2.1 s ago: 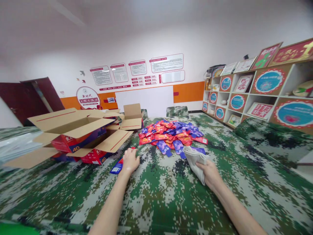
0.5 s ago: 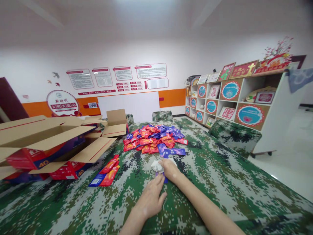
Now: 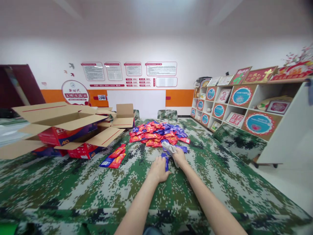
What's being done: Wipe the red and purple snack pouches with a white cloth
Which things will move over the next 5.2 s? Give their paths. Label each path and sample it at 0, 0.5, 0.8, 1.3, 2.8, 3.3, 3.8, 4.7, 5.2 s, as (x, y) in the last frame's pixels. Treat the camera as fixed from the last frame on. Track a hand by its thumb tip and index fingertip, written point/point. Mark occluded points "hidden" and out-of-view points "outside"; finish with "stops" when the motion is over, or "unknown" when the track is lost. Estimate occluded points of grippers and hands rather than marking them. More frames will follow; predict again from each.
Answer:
white cloth: (170, 150) (173, 153) (156, 154) (156, 154) hidden (168, 148) (167, 148) (168, 146) (172, 143)
purple snack pouch: (166, 161) (162, 161) (163, 166) (162, 162) (162, 149) (138, 146) (120, 147) stops
red snack pouch: hidden hidden hidden hidden hidden hidden hidden (140, 138) (162, 157)
left hand: (171, 172)/(166, 162) (159, 162)/(160, 158) (163, 172)/(164, 164) (163, 170)/(164, 159) (166, 158)/(165, 153) (134, 147)/(138, 144) (117, 147)/(119, 146) (138, 140)/(141, 138) (161, 154)/(159, 145)
right hand: (171, 151)/(168, 150) (174, 152)/(172, 151) (162, 158)/(156, 154) (160, 156)/(155, 152) unknown

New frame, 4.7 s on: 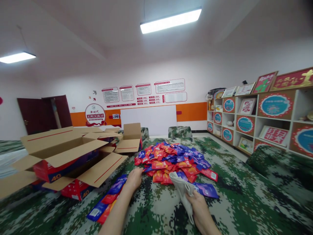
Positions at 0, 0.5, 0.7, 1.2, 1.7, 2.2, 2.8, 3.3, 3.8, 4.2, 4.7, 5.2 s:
white cloth: (183, 191) (190, 188) (187, 191) (168, 214) (167, 195) (167, 212) (184, 197) (186, 197) (173, 226) (170, 207) (179, 199) (187, 191)
red snack pouch: (144, 170) (174, 211) (177, 218) (174, 203) (176, 223) outside (174, 213) (179, 218) (178, 207) (183, 233) (184, 224) (168, 205)
left hand: (141, 175)/(145, 171) (173, 205)/(170, 186) (174, 212)/(173, 199) outside outside outside outside/(183, 225) (172, 222)/(174, 220) outside outside outside/(185, 224) (161, 212)/(166, 205)
right hand: (185, 193)/(183, 185) (191, 191)/(189, 182) (190, 193)/(185, 184) (176, 224)/(166, 212) (175, 202)/(164, 199) (175, 217)/(166, 208) (185, 197)/(180, 189) (187, 196)/(182, 188) (187, 231)/(172, 215) (177, 209)/(170, 207) unknown

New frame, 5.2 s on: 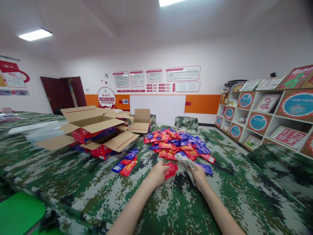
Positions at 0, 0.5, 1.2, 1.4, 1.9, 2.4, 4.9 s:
red snack pouch: (170, 170) (137, 156) stops
purple snack pouch: hidden hidden (156, 146) (157, 147) (160, 149) (177, 176) (180, 175)
left hand: (165, 173)/(169, 170) (135, 156)/(136, 157) (153, 150)/(155, 145) (153, 150)/(156, 147) (154, 151)/(155, 152) (177, 177)/(173, 168) (175, 179)/(181, 181)

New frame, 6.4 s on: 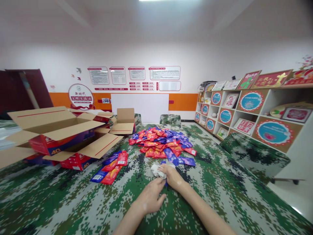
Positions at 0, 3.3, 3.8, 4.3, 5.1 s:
white cloth: (158, 170) (180, 160) (175, 164) (168, 164) (161, 164)
purple snack pouch: (165, 181) (114, 158) stops
red snack pouch: hidden (156, 155) (166, 178) stops
left hand: (166, 198)/(169, 184) (153, 160)/(156, 160) (171, 192)/(171, 186) (173, 203)/(177, 186) (172, 202)/(175, 188)
right hand: (164, 174)/(157, 170) (182, 162)/(180, 156) (177, 167)/(176, 160) (173, 169)/(167, 163) (166, 165)/(161, 165)

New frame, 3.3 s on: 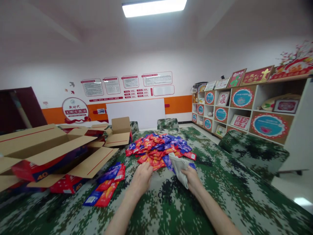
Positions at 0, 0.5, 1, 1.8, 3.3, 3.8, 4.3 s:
white cloth: (179, 168) (175, 173) (166, 175) (160, 175) (180, 173) (180, 174) (180, 176)
red snack pouch: (153, 166) (166, 191) (167, 191) (167, 191) (168, 188) (166, 176) (165, 189)
left hand: (149, 172)/(153, 172) (173, 208)/(172, 200) (175, 221)/(177, 200) (174, 220)/(176, 203) (179, 207)/(174, 183) (169, 190)/(171, 188) (161, 191)/(165, 184)
right hand: (181, 170)/(178, 164) (176, 176)/(174, 168) (172, 180)/(165, 174) (165, 176)/(160, 176) (182, 176)/(178, 168) unknown

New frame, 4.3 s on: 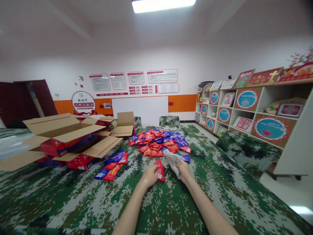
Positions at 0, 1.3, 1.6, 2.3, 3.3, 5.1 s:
white cloth: (173, 162) (154, 160) (154, 171) hidden (170, 160) (164, 155)
red snack pouch: (160, 171) (158, 173) (158, 164) (160, 171) (127, 156) (119, 157)
left hand: (156, 172)/(160, 167) (157, 185)/(162, 177) (156, 185)/(160, 182) (166, 185)/(161, 173) (126, 158)/(128, 156) (147, 140)/(151, 138)
right hand: (174, 162)/(172, 158) (157, 162)/(152, 161) (159, 175)/(151, 170) unknown

